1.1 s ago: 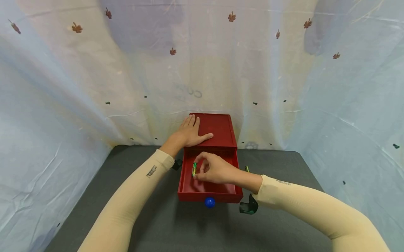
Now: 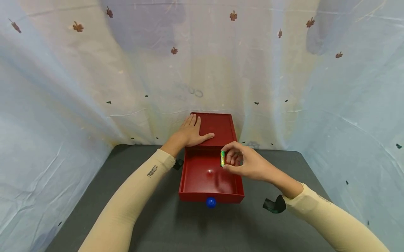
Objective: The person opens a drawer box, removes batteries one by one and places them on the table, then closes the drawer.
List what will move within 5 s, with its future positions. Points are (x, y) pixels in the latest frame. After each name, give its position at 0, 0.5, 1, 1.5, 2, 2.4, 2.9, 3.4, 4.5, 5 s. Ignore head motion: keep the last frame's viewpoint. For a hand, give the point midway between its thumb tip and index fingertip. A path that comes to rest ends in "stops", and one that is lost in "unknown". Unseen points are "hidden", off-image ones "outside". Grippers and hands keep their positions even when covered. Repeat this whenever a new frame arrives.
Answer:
green and yellow battery: (222, 159) (238, 154) (249, 153) (253, 157) (257, 160) (256, 165) (255, 170) (253, 170) stops
right hand: (220, 162) (236, 157) (248, 156) (251, 159) (255, 161) (255, 165) (253, 170) (252, 171) stops

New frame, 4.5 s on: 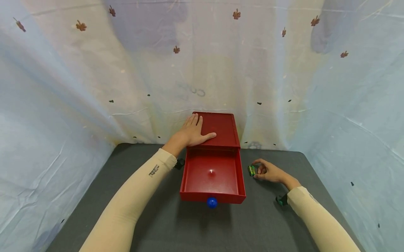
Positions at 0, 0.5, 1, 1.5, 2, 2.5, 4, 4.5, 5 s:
right hand: (252, 171) (253, 169) (252, 167) (252, 167) (249, 170) (246, 176) (226, 210) (217, 223) (211, 221)

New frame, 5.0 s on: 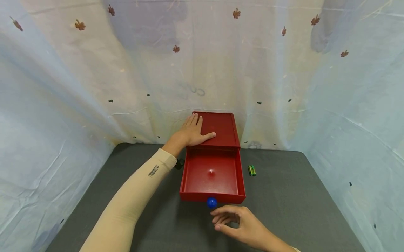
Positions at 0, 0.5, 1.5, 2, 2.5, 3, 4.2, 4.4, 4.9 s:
red drawer with blue knob: (212, 197) (212, 197) (213, 188) (213, 179) (213, 172) (213, 164) (213, 152) stops
right hand: (211, 221) (210, 215) (210, 201) (210, 191) (210, 184) (209, 175) (210, 160) stops

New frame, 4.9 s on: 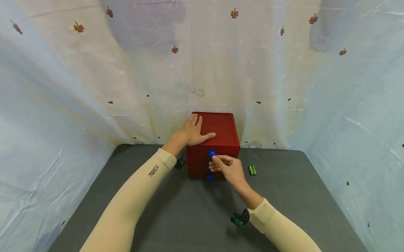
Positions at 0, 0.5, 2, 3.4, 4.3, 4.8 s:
red drawer with blue knob: (207, 165) (207, 165) (210, 164) (211, 168) (210, 175) (210, 179)
right hand: (209, 158) (211, 165) (207, 169) (207, 174) (207, 183) (207, 188)

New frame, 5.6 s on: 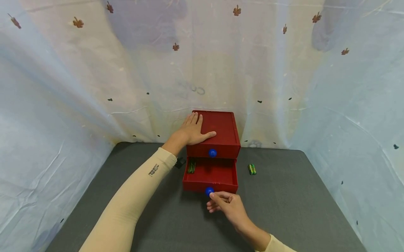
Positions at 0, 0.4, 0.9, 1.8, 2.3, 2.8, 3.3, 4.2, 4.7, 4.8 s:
red drawer with blue knob: (210, 186) (210, 190) (210, 191) (210, 196) (209, 199) (208, 202) stops
right hand: (207, 195) (207, 200) (207, 200) (206, 205) (206, 209) (205, 212) (206, 215) (208, 221) (209, 216) (210, 213)

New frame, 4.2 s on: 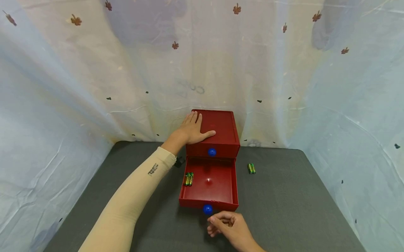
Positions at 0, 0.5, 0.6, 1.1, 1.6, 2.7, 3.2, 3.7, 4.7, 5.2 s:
right hand: (207, 221) (209, 216) (209, 212) (207, 191) (199, 177) (188, 179) (188, 179) (187, 180) (190, 181) (198, 178)

